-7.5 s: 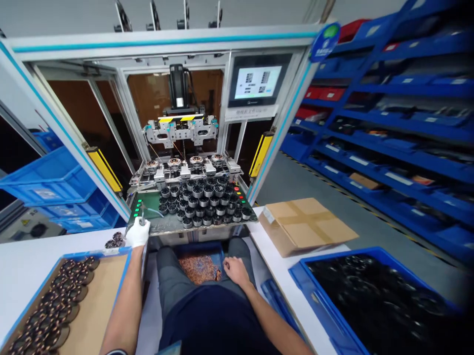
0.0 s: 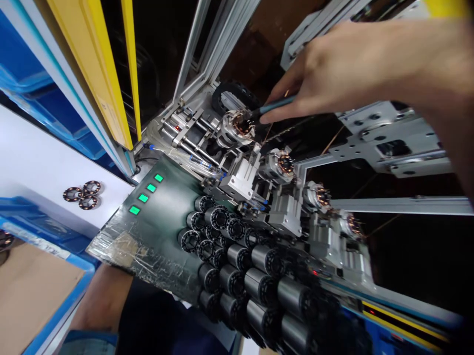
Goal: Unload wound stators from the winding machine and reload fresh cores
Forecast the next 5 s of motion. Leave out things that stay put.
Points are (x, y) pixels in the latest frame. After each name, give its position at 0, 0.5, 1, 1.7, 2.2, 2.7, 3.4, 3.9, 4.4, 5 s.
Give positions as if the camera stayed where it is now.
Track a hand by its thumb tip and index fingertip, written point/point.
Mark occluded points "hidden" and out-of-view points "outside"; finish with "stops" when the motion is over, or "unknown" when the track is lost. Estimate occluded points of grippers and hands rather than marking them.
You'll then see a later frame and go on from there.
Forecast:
blue-handled cutting pliers: (268, 106) outside outside (298, 354) stops
copper-wound stator: (238, 125) (238, 125) (238, 125) (238, 125) (238, 125) (238, 125) (240, 127) (242, 128) (270, 84) (159, 196)
copper-wound stator: (282, 163) (282, 163) (282, 163) (282, 163) (282, 163) (282, 163) (282, 163) (273, 158) (276, 149) (182, 206)
right hand: (257, 119)/(267, 107) outside outside outside (352, 344)/outside outside (295, 182)/(293, 179) (250, 170)/(266, 167) (260, 189)/(268, 185) (199, 222)/(191, 209)

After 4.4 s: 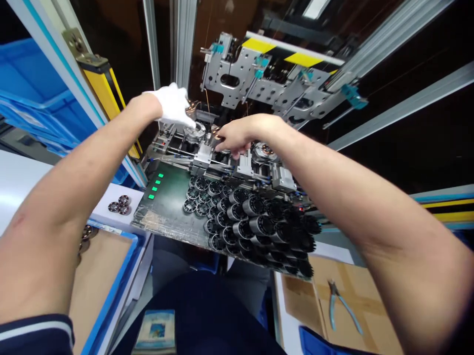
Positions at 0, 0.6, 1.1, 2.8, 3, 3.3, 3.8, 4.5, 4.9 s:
copper-wound stator: (192, 108) (166, 184) hidden (169, 182) stops
copper-wound stator: (216, 133) (181, 185) stops
copper-wound stator: (264, 150) (264, 150) (264, 150) hidden hidden (145, 215) (165, 195) stops
copper-wound stator: (303, 160) (303, 160) (303, 160) (316, 144) (230, 165) (163, 206) (176, 198) stops
unwound silver and black stator core: hidden hidden hidden hidden hidden hidden hidden (193, 207) (209, 140)
unwound silver and black stator core: hidden hidden hidden hidden hidden hidden hidden (225, 204) (262, 154)
left hand: (197, 130)/(183, 117) (166, 195)/(161, 186) (177, 183)/(178, 176) unknown
right hand: (212, 155)/(221, 153) (189, 185)/(185, 182) (301, 158)/(302, 149) (297, 160)/(311, 163) (239, 190)/(243, 188) (173, 219)/(174, 214) (206, 209)/(204, 199) (216, 219)/(218, 213) (250, 165)/(257, 148)

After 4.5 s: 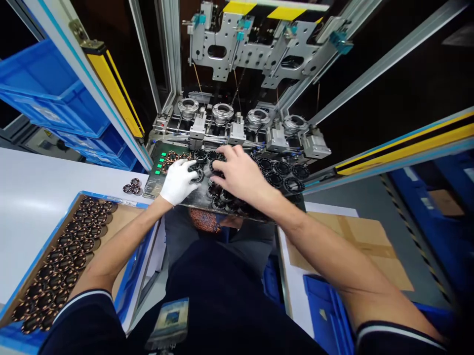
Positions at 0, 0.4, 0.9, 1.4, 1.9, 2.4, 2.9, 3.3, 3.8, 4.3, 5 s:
unwound silver and black stator core: (196, 173) (201, 107) (200, 112) (199, 115) (199, 117) (222, 126) (239, 148) (232, 145) (219, 131) (187, 92) (191, 100)
unwound silver and black stator core: (220, 161) (251, 113) (244, 119) (251, 112) (245, 119) (250, 126) (269, 147) (260, 146) (244, 131) (230, 101) (227, 103)
left hand: (199, 181)/(195, 179) (208, 122)/(204, 102) (206, 123)/(202, 106) unknown
right hand: (213, 174)/(216, 170) (240, 125)/(246, 108) (236, 127)/(242, 112) (241, 121)/(250, 104) (235, 130)/(241, 116) (245, 134)/(244, 112) (258, 165)/(260, 131) (260, 156)/(257, 139) (246, 131)/(240, 121) (226, 110)/(226, 95) (225, 113)/(223, 100)

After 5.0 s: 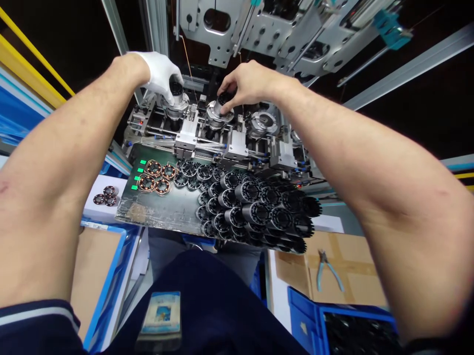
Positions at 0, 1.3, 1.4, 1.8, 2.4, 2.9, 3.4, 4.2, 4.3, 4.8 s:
unwound silver and black stator core: hidden (183, 169) (182, 162) (230, 120) (236, 121) (232, 134) (298, 156) (303, 199) (300, 198) (297, 189)
unwound silver and black stator core: hidden (198, 174) (210, 170) (372, 132) (347, 149) (343, 151) hidden hidden hidden hidden
left hand: (171, 107)/(173, 85) (189, 177)/(185, 174) (191, 174)/(184, 165) (249, 140)/(245, 110) (257, 137)/(250, 112) (251, 146)/(248, 123) (355, 193)/(345, 136) (395, 270)/(373, 183) (375, 258)/(370, 183) (367, 235)/(374, 185)
right hand: (220, 115)/(219, 96) (204, 178)/(199, 172) (210, 176)/(201, 165) (320, 141)/(324, 114) (306, 153)/(316, 137) (300, 155)/(308, 137) (417, 193)/(408, 139) outside outside/(471, 196) outside/(463, 182)

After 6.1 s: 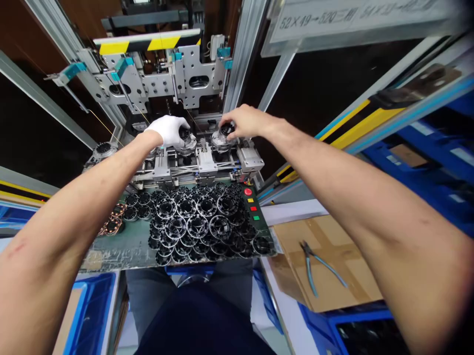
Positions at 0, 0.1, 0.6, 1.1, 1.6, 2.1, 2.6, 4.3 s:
unwound silver and black stator core: (226, 130) (225, 131) (218, 141) (218, 141) (218, 141) (218, 141) (218, 141) hidden
right hand: (226, 141)/(220, 129) (222, 139)/(221, 129) (218, 158)/(215, 131) (221, 154)/(217, 133) (225, 157)/(219, 130) (194, 150)/(188, 124) (263, 207)/(250, 199) outside

